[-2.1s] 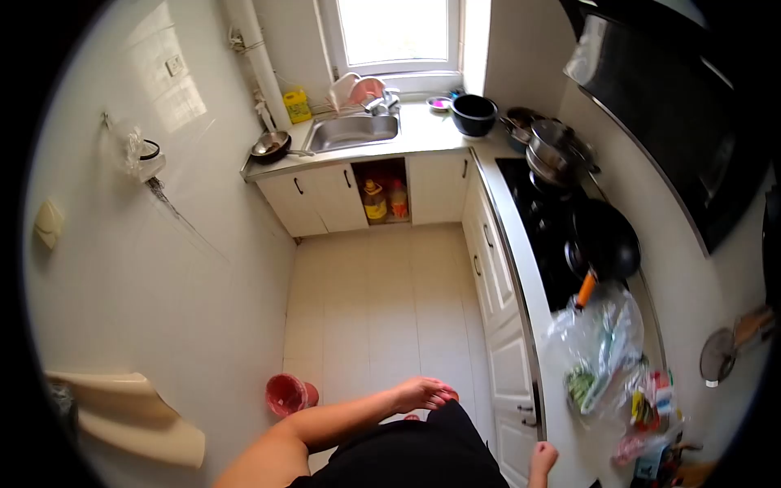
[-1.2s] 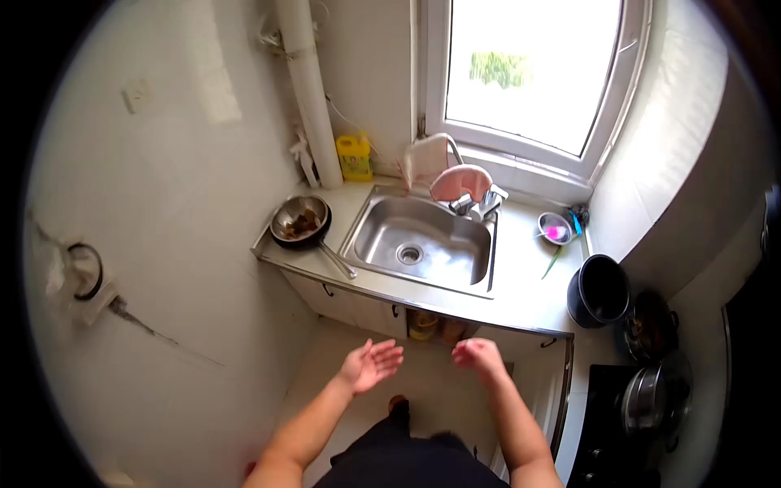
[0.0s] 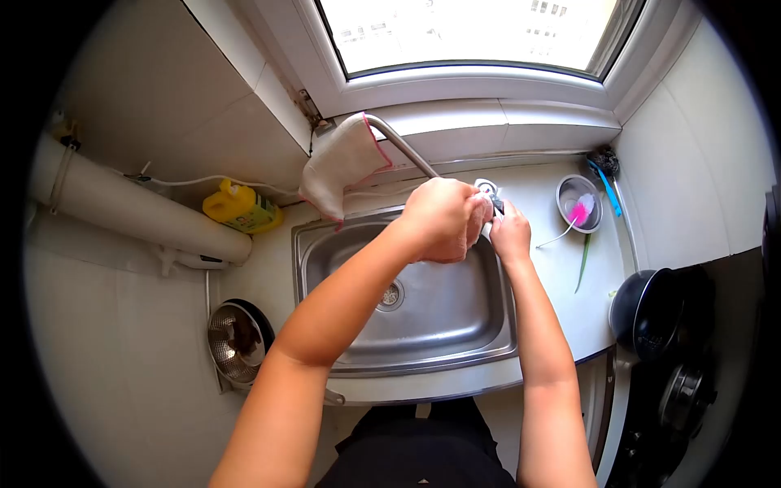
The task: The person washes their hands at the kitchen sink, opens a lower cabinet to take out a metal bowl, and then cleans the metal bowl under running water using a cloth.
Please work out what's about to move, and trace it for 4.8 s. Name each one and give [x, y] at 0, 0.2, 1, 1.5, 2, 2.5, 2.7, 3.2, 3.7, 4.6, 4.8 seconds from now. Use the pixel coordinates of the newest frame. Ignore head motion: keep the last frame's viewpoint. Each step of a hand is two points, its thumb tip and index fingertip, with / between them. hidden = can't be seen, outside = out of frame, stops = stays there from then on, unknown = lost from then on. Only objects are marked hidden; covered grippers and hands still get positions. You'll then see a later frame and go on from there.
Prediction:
faucet spout draped with pink cloth: [476, 217] [443, 226] stops
left hand: [471, 203]/[475, 191] [362, 211]/[377, 207] [382, 243]/[406, 244] [375, 248]/[394, 256] [392, 255]/[403, 257] [381, 241]/[392, 246] [364, 235]/[388, 237] [387, 247]/[399, 245] [387, 246]/[399, 250] [387, 253]/[398, 244] [391, 259]/[399, 249]
right hand: [498, 219]/[503, 205] [500, 223]/[509, 206] [502, 241]/[494, 235] [386, 247]/[384, 251] [407, 241]/[401, 252] [397, 255]/[384, 248] [403, 244]/[386, 247] [396, 239]/[393, 249] [380, 273]/[384, 257] [400, 247]/[394, 244] [384, 250]/[382, 246]

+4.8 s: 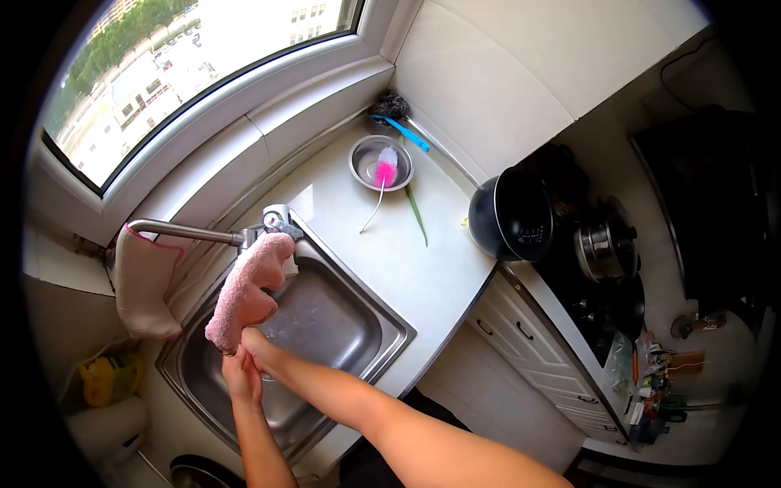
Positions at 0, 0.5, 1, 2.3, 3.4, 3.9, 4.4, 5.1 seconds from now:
perforated steel colander: [198, 478] [198, 478] [198, 478] [198, 478] [198, 478] [198, 478] [198, 478] outside
chrome faucet lever: [293, 231] [293, 231] [293, 231] hidden [304, 213] [297, 206] hidden hidden
left hand: [236, 345]/[237, 330] [223, 361]/[230, 354] [218, 341]/[226, 329] [229, 339]/[240, 330] [271, 383]/[253, 365] [291, 415]/[281, 398] [250, 456]/[239, 445] [217, 486]/[192, 484]
right hand: [231, 332]/[227, 331] [237, 327]/[228, 341] [241, 329]/[226, 325] [239, 350]/[241, 339] [300, 227]/[305, 226] [314, 374]/[306, 363] [288, 404]/[287, 394] [212, 478]/[215, 472]

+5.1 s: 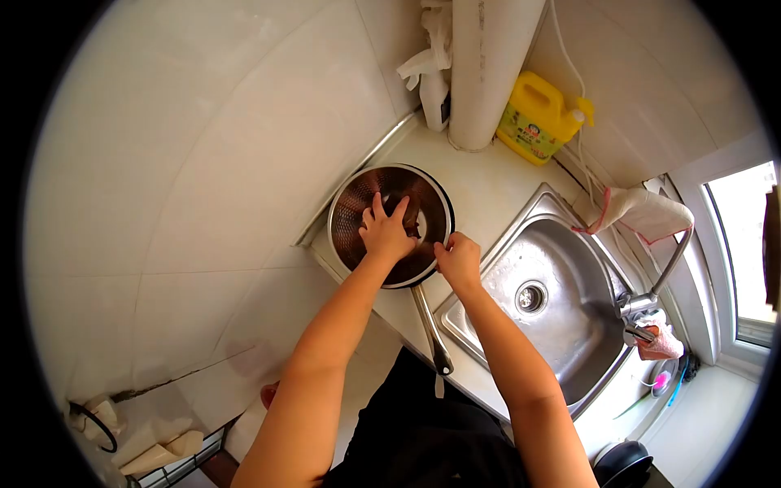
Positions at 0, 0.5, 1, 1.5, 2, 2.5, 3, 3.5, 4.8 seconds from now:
perforated steel colander: [389, 226] [438, 259] [531, 308] [552, 347] [557, 351] [504, 303] [410, 241] [406, 231] hidden
clump of brown food scraps: [400, 216] [463, 254] [429, 225] [385, 227] [396, 223] [406, 232] [378, 233] [406, 250] hidden
left hand: [412, 240]/[404, 199] [456, 261]/[465, 243] [431, 233]/[429, 209] [383, 239]/[380, 223] [399, 235]/[396, 216] [410, 252]/[408, 225] [376, 247]/[376, 229] [406, 270]/[414, 231] outside
right hand: [435, 244]/[446, 250] [491, 286]/[498, 295] [558, 343]/[556, 351] [566, 384]/[565, 385] [567, 386]/[564, 397] [531, 338]/[534, 352] [450, 273]/[457, 286] [490, 295]/[488, 298] outside

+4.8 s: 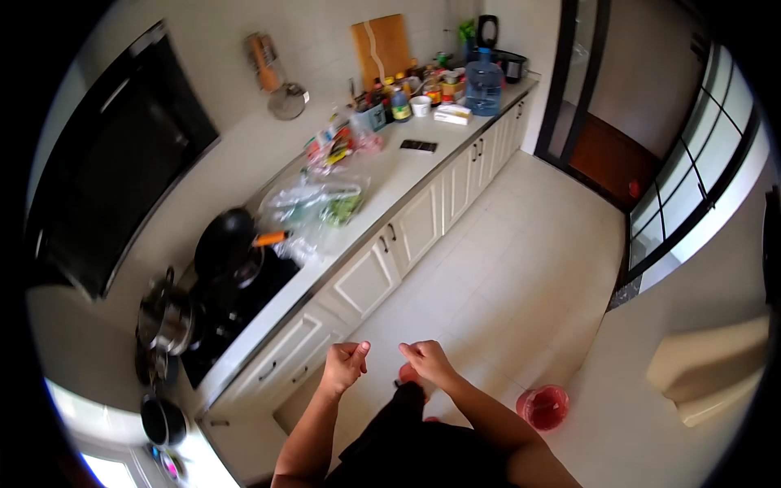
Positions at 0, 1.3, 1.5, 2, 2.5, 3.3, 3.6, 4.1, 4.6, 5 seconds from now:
white bowl with blue pattern: hidden hidden hidden hidden hidden [399, 195] [388, 197] [378, 203] stops
white cabinet door with black handle: [416, 224] [416, 224] [416, 224] [416, 224] [419, 235] [475, 211] [480, 201] stops
left hand: [367, 341]/[364, 363] [473, 162]/[468, 165] [453, 181]/[444, 185] [421, 218]/[413, 225] [408, 230]/[409, 231] [398, 213]/[395, 212] [380, 206]/[375, 208] [368, 205]/[362, 202] [364, 206]/[358, 207] [361, 213]/[357, 214]
right hand: [403, 345]/[414, 363] [491, 171]/[491, 173] [478, 188]/[480, 192] [429, 227]/[423, 224] [418, 250]/[413, 241] [510, 225]/[516, 217] [461, 259]/[460, 258] [434, 267]/[433, 268] [437, 265]/[437, 266] [442, 250]/[441, 251]

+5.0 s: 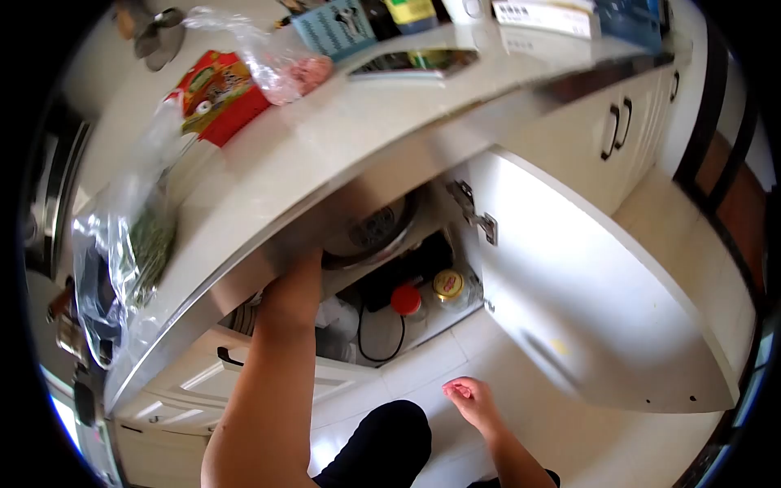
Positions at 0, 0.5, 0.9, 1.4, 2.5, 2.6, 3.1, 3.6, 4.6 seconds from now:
large stainless steel bowl: [381, 244] hidden hidden hidden [354, 244] [359, 252] [477, 372] [479, 412] [458, 405]
white bowl with blue pattern: [369, 228] hidden hidden hidden [337, 231] [337, 236] [457, 392] [442, 430] [360, 205]
left hand: [308, 238]/[304, 237] [301, 266]/[298, 263] [301, 253]/[298, 249] [299, 240]/[294, 236] [290, 228]/[282, 229] [297, 246]/[290, 246] [387, 366]/[382, 352] [376, 377]/[368, 361] [327, 214]/[333, 215]
right hand: [447, 388]/[445, 387] [388, 212]/[389, 201] [379, 190]/[387, 173] [391, 199]/[392, 190] [394, 202]/[427, 189] [405, 217]/[446, 202] [495, 435]/[531, 387] [507, 453]/[534, 417] [490, 451]/[505, 424]

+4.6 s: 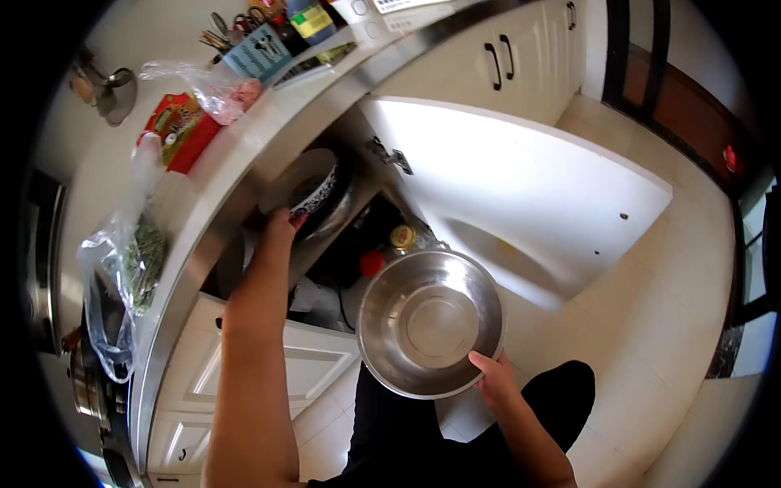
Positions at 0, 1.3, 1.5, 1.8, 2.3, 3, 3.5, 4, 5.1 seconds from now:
large stainless steel bowl: [431, 323] [440, 295] [462, 269] [472, 165] hidden hidden hidden hidden hidden
white cabinet door with black handle: [519, 195] [519, 195] [540, 160] [404, 160] [220, 214] hidden hidden hidden hidden
left hand: [283, 203]/[289, 204] [365, 324]/[372, 305] [351, 304]/[368, 269] [272, 261]/[324, 217] unknown
right hand: [473, 355]/[482, 332] [576, 302]/[587, 264] [648, 140]/[648, 129] [616, 214]/[618, 214] [225, 444]/[283, 396] unknown

